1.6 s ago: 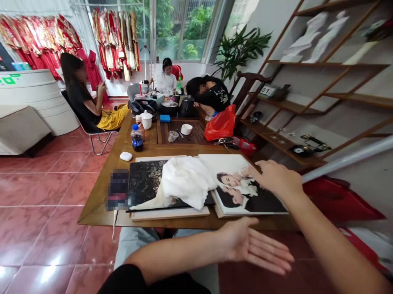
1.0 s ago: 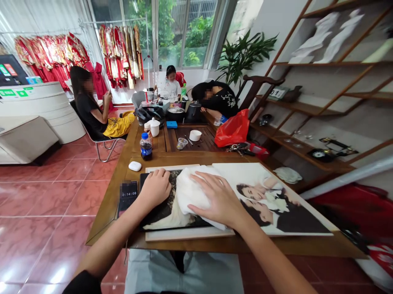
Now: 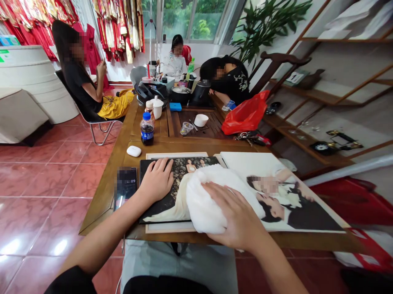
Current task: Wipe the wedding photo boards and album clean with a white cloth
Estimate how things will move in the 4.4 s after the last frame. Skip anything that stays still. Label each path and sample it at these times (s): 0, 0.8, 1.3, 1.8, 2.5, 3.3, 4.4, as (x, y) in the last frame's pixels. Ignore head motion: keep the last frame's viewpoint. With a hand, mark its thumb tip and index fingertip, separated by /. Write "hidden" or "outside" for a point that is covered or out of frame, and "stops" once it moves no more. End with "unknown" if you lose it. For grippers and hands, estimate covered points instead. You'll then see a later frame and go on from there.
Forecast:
white cloth: (220, 198) (223, 193) (212, 184) (207, 180) (201, 178) (213, 194) (214, 198)
left hand: (172, 172)/(173, 161) (172, 173)/(172, 161) (172, 174)/(172, 161) (172, 174)/(171, 161) (171, 173)/(172, 161) (164, 168)/(167, 158) (164, 170)/(166, 159)
right hand: (209, 222)/(202, 185) (209, 211)/(205, 178) (198, 198)/(196, 167) (192, 197)/(189, 167) (185, 193)/(183, 164) (200, 219)/(192, 185) (202, 225)/(193, 190)

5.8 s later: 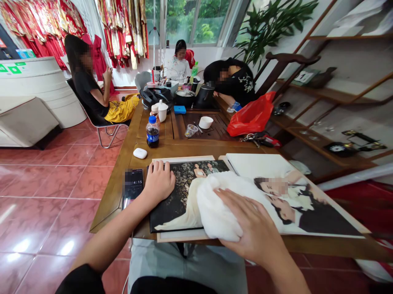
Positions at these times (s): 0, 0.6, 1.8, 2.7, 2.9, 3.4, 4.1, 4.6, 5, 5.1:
white cloth: (231, 204) (207, 211) (210, 219) (201, 211) (223, 205) (221, 195) (233, 187) (204, 175) (230, 175) (231, 177)
right hand: (221, 229)/(214, 193) (197, 246)/(186, 203) (199, 259)/(189, 212) (188, 244)/(179, 201) (208, 227)/(202, 192) (201, 210)/(200, 181) (212, 192)/(213, 169) (190, 192)/(185, 166) (212, 184)/(212, 162) (212, 186)/(213, 164)

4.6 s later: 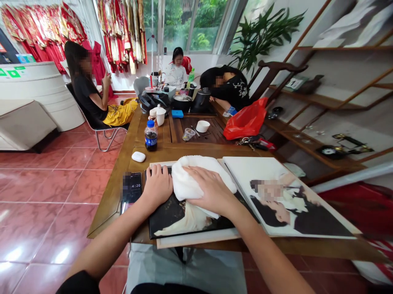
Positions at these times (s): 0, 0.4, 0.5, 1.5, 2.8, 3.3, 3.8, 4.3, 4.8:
white cloth: (201, 179) (227, 178) (228, 180) (222, 202) (206, 188) (204, 209) (183, 223) (222, 213) (225, 207)
right hand: (189, 195)/(183, 169) (210, 187)/(210, 166) (210, 189)/(211, 167) (207, 222)/(201, 190) (191, 207)/(185, 179) (195, 245)/(181, 206) (170, 280)/(156, 220) (214, 242)/(203, 205) (209, 229)/(204, 196)

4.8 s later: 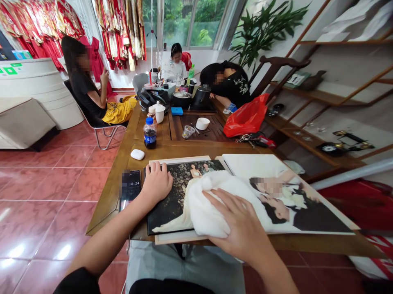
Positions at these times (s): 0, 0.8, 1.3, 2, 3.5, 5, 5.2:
white cloth: (223, 204) (234, 196) (207, 187) (221, 175) (219, 190) (222, 193) (211, 182)
right hand: (208, 226)/(203, 194) (216, 209)/(212, 182) (191, 203)/(186, 175) (204, 184)/(203, 162) (207, 207)/(200, 179) (206, 208)/(201, 180) (195, 195)/(192, 170)

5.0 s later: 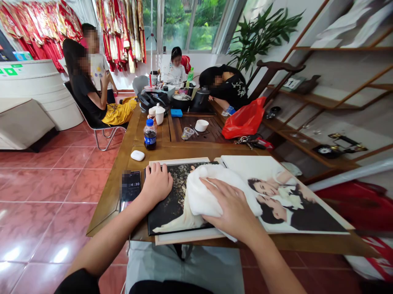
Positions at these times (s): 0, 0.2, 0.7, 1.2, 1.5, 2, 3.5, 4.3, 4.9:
white cloth: (221, 194) (210, 183) (210, 186) (209, 196) (200, 184) (202, 181) (213, 218) (239, 195) (217, 171)
right hand: (206, 209)/(200, 181) (195, 196)/(191, 171) (194, 203)/(190, 176) (192, 216)/(186, 185) (186, 201)/(180, 174) (187, 199)/(181, 173) (203, 255)/(191, 212) (225, 208)/(218, 180) (204, 179)/(202, 157)

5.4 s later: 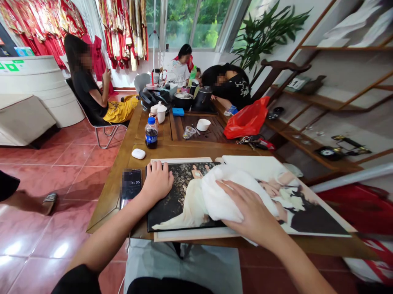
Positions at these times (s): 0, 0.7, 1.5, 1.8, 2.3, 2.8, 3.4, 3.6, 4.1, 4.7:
white cloth: (236, 195) (218, 182) (207, 168) (213, 182) (218, 199) (201, 173) (209, 194) (213, 201) (199, 171) (205, 186)
right hand: (222, 213)/(217, 183) (206, 197)/(201, 171) (194, 185)/(190, 161) (201, 202)/(194, 174) (206, 226)/(197, 191) (188, 192)/(183, 166) (199, 221)/(189, 187) (200, 229)/(191, 193) (185, 189)/(179, 164) (191, 207)/(183, 178)

